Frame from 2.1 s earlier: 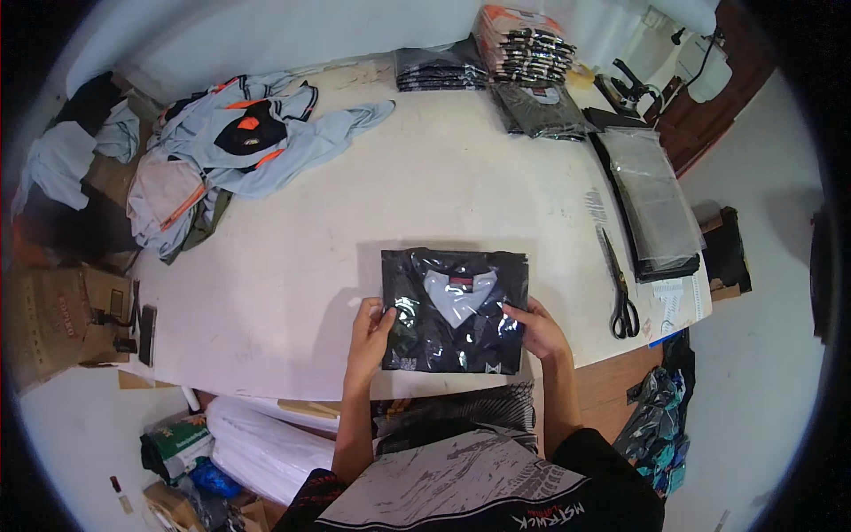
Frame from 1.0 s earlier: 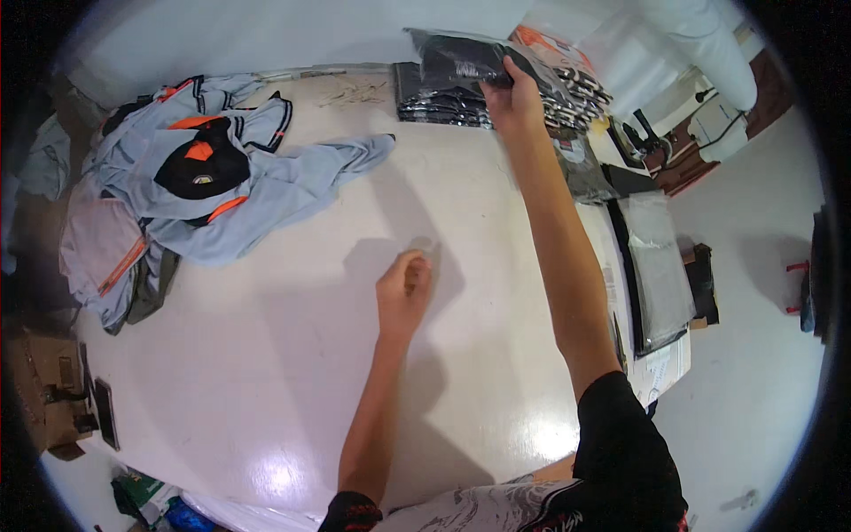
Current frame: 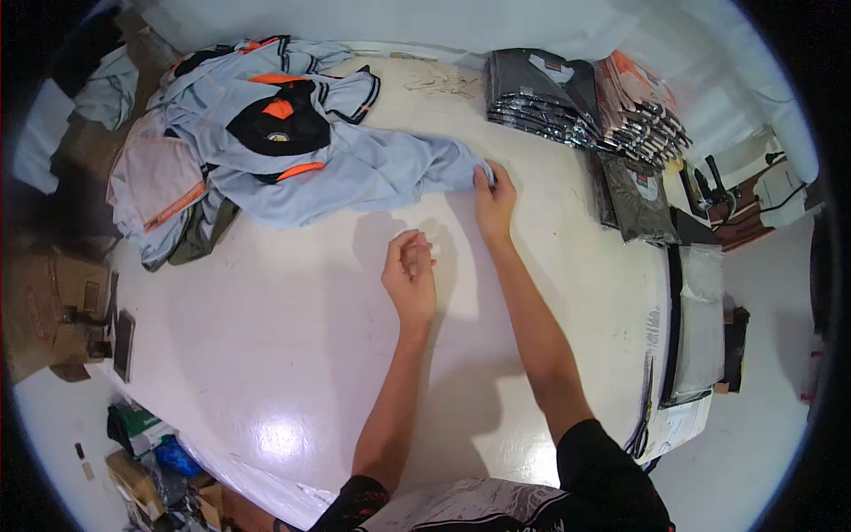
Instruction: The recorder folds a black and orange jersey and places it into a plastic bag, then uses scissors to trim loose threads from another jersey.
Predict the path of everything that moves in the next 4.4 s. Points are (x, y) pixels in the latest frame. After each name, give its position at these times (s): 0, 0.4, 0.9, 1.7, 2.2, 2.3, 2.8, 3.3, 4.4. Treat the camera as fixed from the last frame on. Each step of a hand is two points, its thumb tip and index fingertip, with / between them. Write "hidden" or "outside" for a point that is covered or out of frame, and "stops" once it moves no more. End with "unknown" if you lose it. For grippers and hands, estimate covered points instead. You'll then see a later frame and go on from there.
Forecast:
light blue jersey with black and orange trim: (312, 153) (374, 251) (486, 395) (479, 408) (460, 346) (465, 342) (499, 383) (487, 386) (483, 373)
left hand: (420, 241)/(418, 234) (455, 308)/(437, 282) (478, 374)/(468, 344) (194, 258)/(228, 249) (207, 347)/(188, 334) (256, 375)/(225, 360) (549, 426)/(572, 406) (516, 461)/(513, 454) (528, 426)/(532, 418)
right hand: (473, 172)/(478, 165) (521, 359)/(521, 351) (586, 389)/(601, 376) (658, 316)/(665, 306) (629, 370)/(637, 358) (600, 392)/(616, 373) (543, 452)/(559, 430) (592, 400)/(607, 390) (543, 432)/(551, 427)

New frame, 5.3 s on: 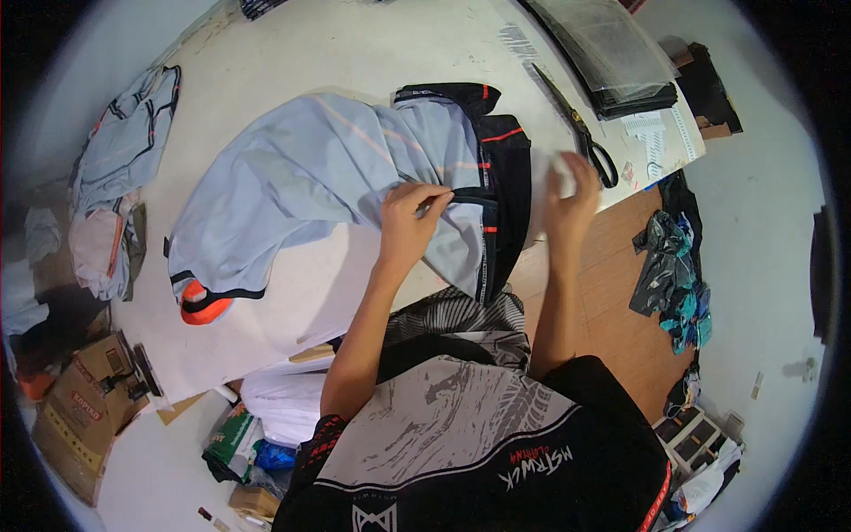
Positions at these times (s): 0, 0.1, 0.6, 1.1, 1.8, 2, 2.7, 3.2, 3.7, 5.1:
light blue jersey with black and orange trim: (339, 170) (343, 169) (340, 174) (337, 180) (333, 184) (332, 185) (332, 183) (333, 180) (344, 177) (335, 208)
large black-handled scissors: (581, 130) (585, 132) (574, 158) (505, 269) (476, 281) (475, 279) (476, 273) (479, 271) (569, 196) (568, 149)
left hand: (449, 200)/(446, 191) (446, 198)/(444, 192) (432, 193)/(432, 194) (434, 194)/(439, 198) (434, 196)/(437, 202) (435, 196)/(438, 202) (429, 197)/(434, 201) (431, 197)/(435, 202) (330, 231)/(331, 228) (277, 294)/(268, 288)
right hand: (547, 171)/(558, 159) (585, 178)/(596, 161) (583, 202)/(588, 189) (536, 311)/(526, 323) (501, 333)/(508, 332) (499, 331)/(507, 329) (492, 321)/(504, 324) (491, 318)/(505, 322) (563, 227)/(575, 232) (486, 163)/(508, 144)

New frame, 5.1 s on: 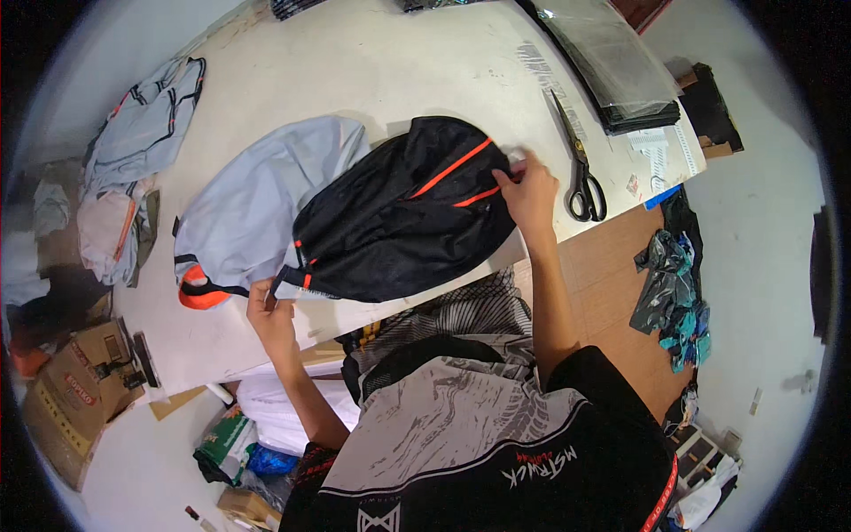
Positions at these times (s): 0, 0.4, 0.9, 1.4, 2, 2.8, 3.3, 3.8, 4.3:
light blue jersey with black and orange trim: (352, 206) (316, 223) (326, 218) (296, 219) (293, 227) (291, 234) (298, 231) (305, 232) (294, 239)
left hand: (288, 288)/(280, 281) (414, 237)/(409, 214) (413, 249)/(407, 218) (358, 259)/(358, 251) (329, 260)/(357, 241) (336, 253)/(350, 239) (353, 254)/(362, 241) (325, 266)/(333, 251) (330, 276)/(282, 262)
right hand: (497, 171)/(518, 154) (450, 234)/(439, 220) (464, 215)/(466, 180) (409, 261)/(391, 244) (380, 238)/(375, 219) (395, 268)/(389, 234) (415, 243)/(410, 231) (397, 249)/(392, 233) (392, 255)/(390, 241)

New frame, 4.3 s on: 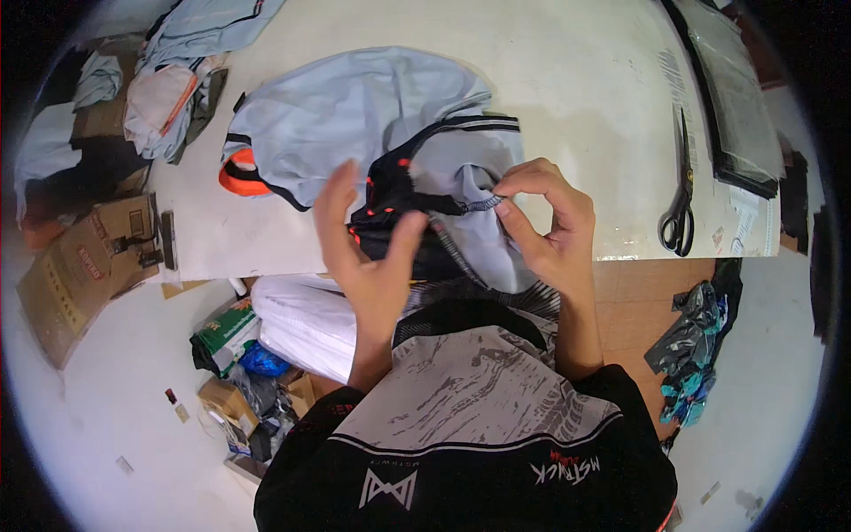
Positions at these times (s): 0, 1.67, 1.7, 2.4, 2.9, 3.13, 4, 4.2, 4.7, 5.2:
light blue jersey with black and orange trim: (386, 153) (455, 124) (453, 127) (455, 138) (459, 133) (467, 148) (358, 7) (381, 33) (333, 63) (339, 78)
left hand: (414, 208)/(364, 176) (308, 187)/(303, 183) (316, 190)/(310, 183) (435, 204)/(432, 194) (367, 210)/(364, 203) (325, 188)/(322, 186) (155, 105)/(148, 98) (255, 188)/(247, 178) (470, 173)/(452, 141) (453, 199)/(431, 165)
right hand: (493, 209)/(498, 193) (514, 149)/(508, 140) (514, 151)/(510, 142) (582, 162)/(573, 136) (587, 144)/(590, 135) (638, 139)/(644, 123) (606, 17)/(594, 4) (496, 216)/(488, 203) (446, 88)/(441, 69) (513, 111)/(518, 109)

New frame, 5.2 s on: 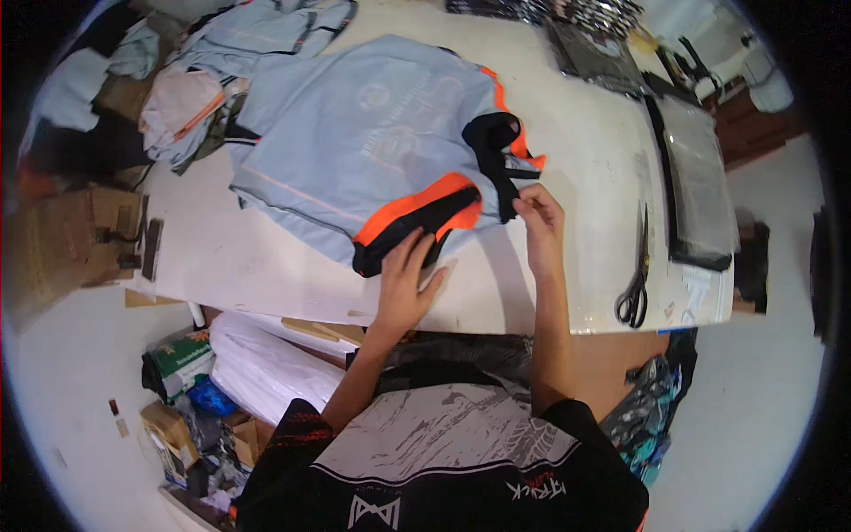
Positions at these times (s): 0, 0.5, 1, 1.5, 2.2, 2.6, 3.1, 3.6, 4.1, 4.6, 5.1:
light blue jersey with black and orange trim: (379, 146) (411, 171) (402, 171) (413, 195) (412, 203) (412, 224) (411, 217) stops
large black-handled scissors: (640, 273) (640, 273) (640, 273) (640, 273) (633, 285) (579, 311) (493, 307) (494, 308) (493, 312) (491, 310) (492, 304)
left hand: (443, 271)/(431, 239) (477, 290)/(469, 249) (403, 276)/(398, 240) (415, 294)/(410, 274) (454, 237)/(450, 232) (445, 230)/(444, 226) (442, 231)/(440, 229) (446, 236)/(443, 231) (446, 238)/(438, 233) stops
right hand: (509, 203)/(513, 201) (521, 267)/(520, 255) (530, 170)/(531, 173) (561, 239)/(568, 227) (626, 322)/(634, 312) (582, 366)/(575, 355) (507, 353)/(507, 360) (504, 354)/(505, 363) (500, 359)/(505, 366) (498, 356)/(505, 363) (492, 356)/(505, 358)

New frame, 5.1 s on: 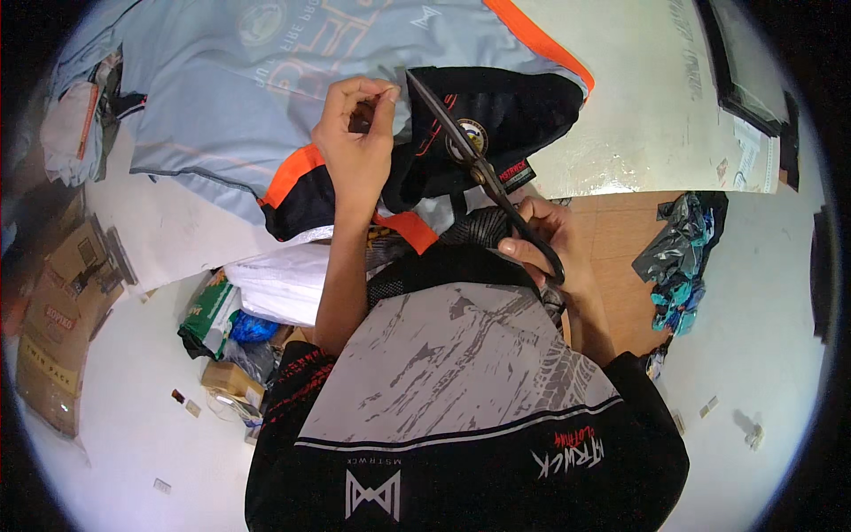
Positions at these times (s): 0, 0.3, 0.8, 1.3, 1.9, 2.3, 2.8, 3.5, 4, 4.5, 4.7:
light blue jersey with black and orange trim: (330, 80) (336, 67) (329, 56) (332, 58) (341, 68) (340, 70) (356, 62) (356, 63) (360, 63) (342, 62) (326, 92)
large black-handled scissors: (485, 176) (619, 115) (678, 94) stops
left hand: (392, 93)/(376, 90) (386, 84)/(374, 79) (351, 147)/(333, 133) (385, 191)/(360, 167) (300, 173)/(286, 160) (502, 148)/(495, 115) (515, 133)/(513, 121) (525, 140)/(522, 132) (492, 123)/(488, 121) (376, 151)/(336, 131) (393, 255)/(371, 228)
right hand: (501, 243)/(521, 238) (592, 169)/(611, 176) (626, 107)/(643, 93) (591, 89)/(592, 59) (593, 101)/(593, 83) (580, 117)/(580, 99) (582, 122)/(582, 107) (576, 126)/(579, 109) (576, 125)/(578, 109) (556, 138)/(560, 104) (611, 180)/(601, 165)

